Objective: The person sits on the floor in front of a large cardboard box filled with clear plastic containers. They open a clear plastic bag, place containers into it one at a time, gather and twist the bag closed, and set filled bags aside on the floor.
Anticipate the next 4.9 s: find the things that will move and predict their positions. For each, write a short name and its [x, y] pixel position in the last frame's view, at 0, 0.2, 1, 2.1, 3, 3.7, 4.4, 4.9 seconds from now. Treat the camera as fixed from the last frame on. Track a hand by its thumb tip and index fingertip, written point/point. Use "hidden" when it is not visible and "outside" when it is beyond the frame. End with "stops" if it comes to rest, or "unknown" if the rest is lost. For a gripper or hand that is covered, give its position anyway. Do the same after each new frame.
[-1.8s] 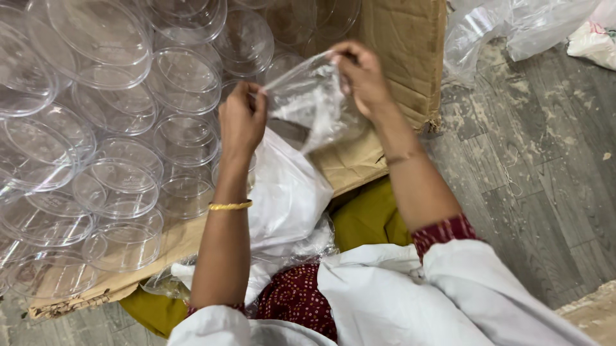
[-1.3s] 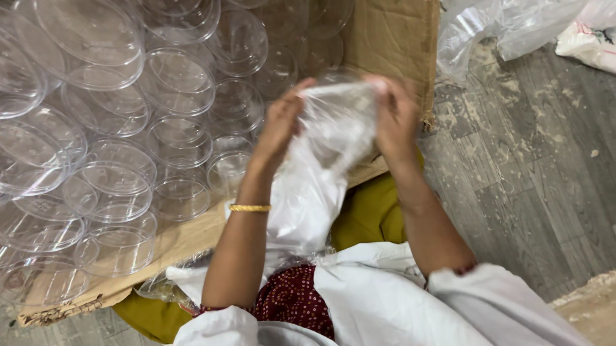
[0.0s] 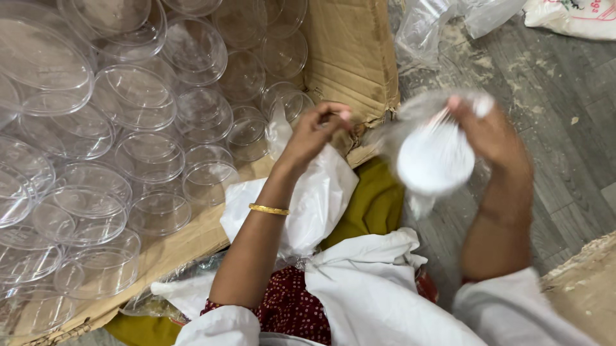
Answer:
bunch of white plastic bags: [303, 197] [305, 196] [320, 167] [190, 276] [195, 296] [187, 295] [230, 287] [209, 293]
clear plastic bag: [433, 144] [467, 35] hidden hidden hidden hidden hidden hidden
clear round plastic container: [435, 159] [458, 43] hidden hidden hidden hidden hidden hidden
clear plastic bag: hidden hidden hidden hidden [171, 259] [192, 205] [253, 252] [454, 153]
clear round plastic container: hidden hidden hidden hidden hidden hidden [231, 261] [458, 161]
left hand: [344, 117]/[349, 112] [316, 102]/[325, 103] [318, 153]/[318, 137] [141, 237]/[144, 217] [112, 263]/[143, 263] [122, 251]/[107, 241] [193, 229]/[194, 226] [158, 227]/[167, 216]
right hand: [457, 106]/[436, 111] [511, 5]/[498, 20] [342, 131]/[339, 125] [181, 225]/[183, 217] [164, 233]/[169, 233] [187, 209]/[187, 195] [223, 245]/[208, 251] [448, 105]/[457, 110]

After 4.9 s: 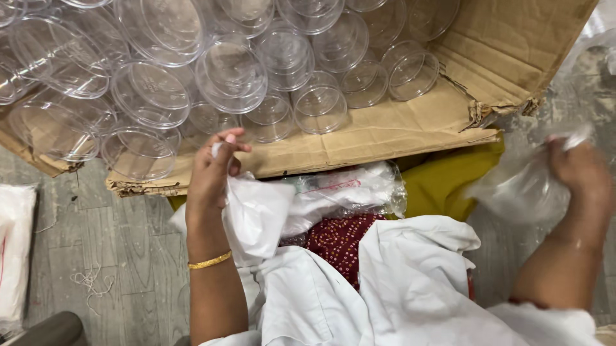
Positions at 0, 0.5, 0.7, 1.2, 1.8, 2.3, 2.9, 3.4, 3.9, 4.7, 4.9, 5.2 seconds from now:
bunch of white plastic bags: [255, 216] [254, 201] [259, 193] [262, 207] [252, 186] [282, 187] [286, 203] [283, 188] [279, 184] [285, 189] [271, 198] [239, 173]
clear plastic bag: hidden hidden hidden [268, 162] [261, 126] [295, 152] [310, 153] [524, 165] [596, 26] hidden hidden hidden
clear round plastic container: [231, 75] [231, 75] [231, 75] [231, 75] [231, 75] [296, 109] [315, 144] [520, 188] hidden hidden hidden hidden
clear plastic bag: hidden hidden hidden hidden hidden hidden hidden hidden hidden [291, 145] [280, 158] [255, 138]
left hand: [235, 137]/[243, 132] [200, 124]/[232, 123] [194, 116]/[232, 116] [244, 139]/[242, 149] [207, 89]/[208, 88] [265, 95]/[270, 93] [279, 108]/[281, 123] [288, 118]/[290, 102] [256, 108]/[271, 107] [279, 117]/[274, 126] [237, 118]/[243, 132] [202, 88]/[193, 87]

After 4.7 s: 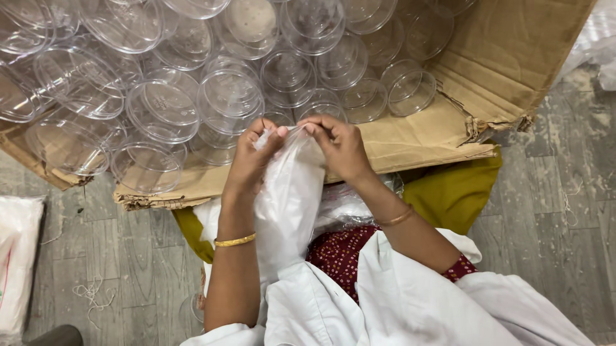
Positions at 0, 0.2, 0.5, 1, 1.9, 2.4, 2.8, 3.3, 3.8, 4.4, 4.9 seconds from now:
bunch of white plastic bags: [287, 202] [274, 210] [242, 186] [282, 206] [292, 190] [283, 189] [288, 184] [290, 186] [293, 204] [287, 207] [298, 203]
clear plastic bag: [294, 159] [282, 172] [258, 152] [295, 158] [498, 162] outside hidden hidden hidden hidden hidden
clear round plastic container: [231, 99] [231, 99] [231, 99] [284, 96] [479, 178] hidden hidden hidden hidden hidden hidden
clear plastic bag: hidden hidden hidden hidden hidden hidden hidden hidden [306, 158] [324, 169] [326, 169]
left hand: [282, 131]/[277, 140] [241, 133]/[247, 146] [209, 104]/[199, 103] [255, 111]/[251, 97] [295, 113]/[298, 100] [269, 118]/[276, 111] [260, 108]/[277, 111] [284, 128]/[289, 121] [269, 128]/[273, 144] [300, 127]/[295, 125] [301, 118]/[299, 116]
right hand: [309, 130]/[303, 127] [310, 130]/[306, 142] [293, 70]/[284, 69] [322, 86]/[316, 78] [541, 161]/[514, 168] outside [590, 49]/[565, 64] [310, 136]/[308, 127] [331, 135]/[327, 145] [356, 120]/[346, 110] [357, 115]/[350, 99]

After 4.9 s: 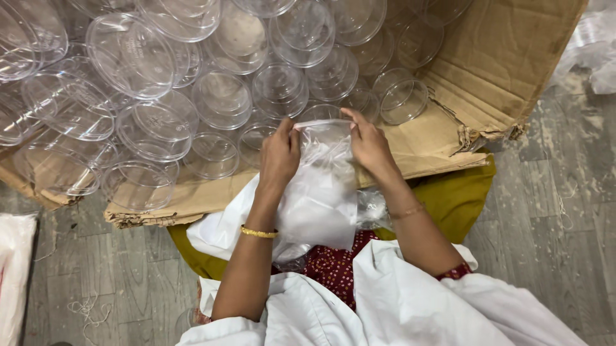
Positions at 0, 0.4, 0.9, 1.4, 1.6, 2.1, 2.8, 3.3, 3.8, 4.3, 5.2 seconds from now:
bunch of white plastic bags: [294, 211] [277, 200] [295, 206] [289, 193] [286, 190] [290, 185] [298, 198] [258, 190] [269, 206] [257, 214] [260, 238]
clear plastic bag: [320, 181] [284, 161] [328, 176] [563, 159] [614, 78] [614, 76] [614, 76] [614, 76] [614, 76] [614, 76] hidden
clear round plastic container: [321, 130] [282, 98] [321, 164] [530, 183] [595, 84] hidden hidden hidden hidden hidden hidden
clear plastic bag: hidden hidden hidden hidden hidden hidden [304, 151] [277, 133] [282, 154] [264, 176] [551, 140]
clear round plastic container: [280, 90] [280, 90] [280, 90] [280, 90] [280, 90] [280, 90] [280, 90] [280, 90] [282, 113] [261, 154] [545, 140]
left hand: [295, 127]/[293, 125] [241, 112]/[245, 107] [287, 104]/[289, 112] [296, 124]/[297, 96] [281, 113]/[289, 100] [270, 101]/[286, 100] [294, 129]/[289, 134] [250, 102]/[240, 98] [246, 120]/[244, 102] [227, 137]/[230, 147] [278, 167]/[287, 171]
right hand: [350, 122]/[343, 106] [308, 94]/[305, 98] [356, 105]/[307, 131] outside/[577, 134] outside [503, 91]/[486, 103] [321, 122]/[313, 121] [324, 86]/[318, 82] [321, 112]/[315, 106] [292, 125]/[280, 132] [597, 170]/[588, 150]

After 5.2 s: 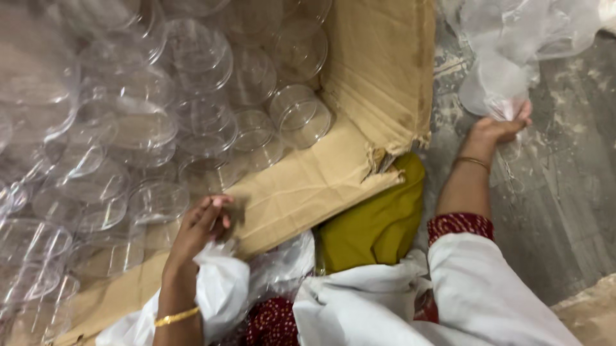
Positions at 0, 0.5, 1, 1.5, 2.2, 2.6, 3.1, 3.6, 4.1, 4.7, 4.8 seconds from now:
bunch of white plastic bags: [219, 284] [203, 292] [221, 279] [227, 230] [217, 240] [188, 275] [167, 273] [182, 298] [217, 260] [214, 248] [208, 249]
clear plastic bag: [498, 86] outside hidden hidden hidden hidden hidden hidden hidden hidden hidden
clear round plastic container: [491, 88] outside hidden hidden hidden hidden hidden hidden hidden hidden hidden
clear plastic bag: hidden hidden hidden hidden hidden [161, 235] [142, 258] [127, 281] [207, 213] [477, 139] [482, 116]
clear round plastic container: hidden hidden hidden hidden [113, 172] [113, 172] [116, 175] [119, 179] [217, 187] [475, 150] [479, 121]
left hand: [218, 203]/[230, 202] [207, 236]/[223, 227] [210, 219]/[220, 197] [170, 163]/[192, 162] [190, 170]/[182, 179] [141, 211]/[144, 205] [61, 237]/[54, 236] [87, 225]/[77, 208] [165, 174]/[166, 166] [176, 182]/[177, 159] [174, 179]/[184, 165]
right hand: [547, 109]/[535, 88] outside [513, 29]/[519, 11] [251, 182]/[245, 157] [219, 176]/[207, 166] [188, 177]/[178, 168] [129, 168]/[116, 165] [156, 180]/[140, 171] [203, 153]/[204, 166] [498, 92]/[495, 111] [519, 59]/[522, 67]

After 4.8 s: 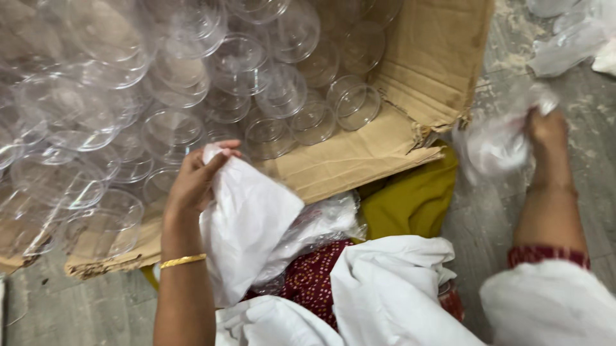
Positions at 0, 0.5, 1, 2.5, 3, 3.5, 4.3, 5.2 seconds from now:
bunch of white plastic bags: [243, 221] [250, 212] [257, 214] [229, 218] [255, 226] [250, 225] [252, 215] [254, 231]
clear plastic bag: [501, 139] [570, 47] hidden hidden hidden hidden hidden hidden
clear plastic bag: hidden hidden hidden [222, 164] [276, 198] [336, 179] hidden hidden
clear round plastic container: [173, 135] [173, 135] [173, 135] [199, 131] [250, 163] [331, 207] hidden hidden
left hand: [227, 151]/[234, 142] [213, 138]/[229, 141] [244, 153]/[247, 149] [180, 140]/[174, 129] [217, 138]/[225, 145] [246, 141]/[252, 142] [216, 137]/[232, 136] [229, 162]/[237, 170]
right hand: [535, 93]/[537, 102] [513, 46]/[498, 49] [274, 154]/[271, 151] [247, 112]/[246, 111] [272, 123]/[267, 127] [361, 183]/[368, 197] [529, 21]/[513, 23] [268, 150]/[262, 158]

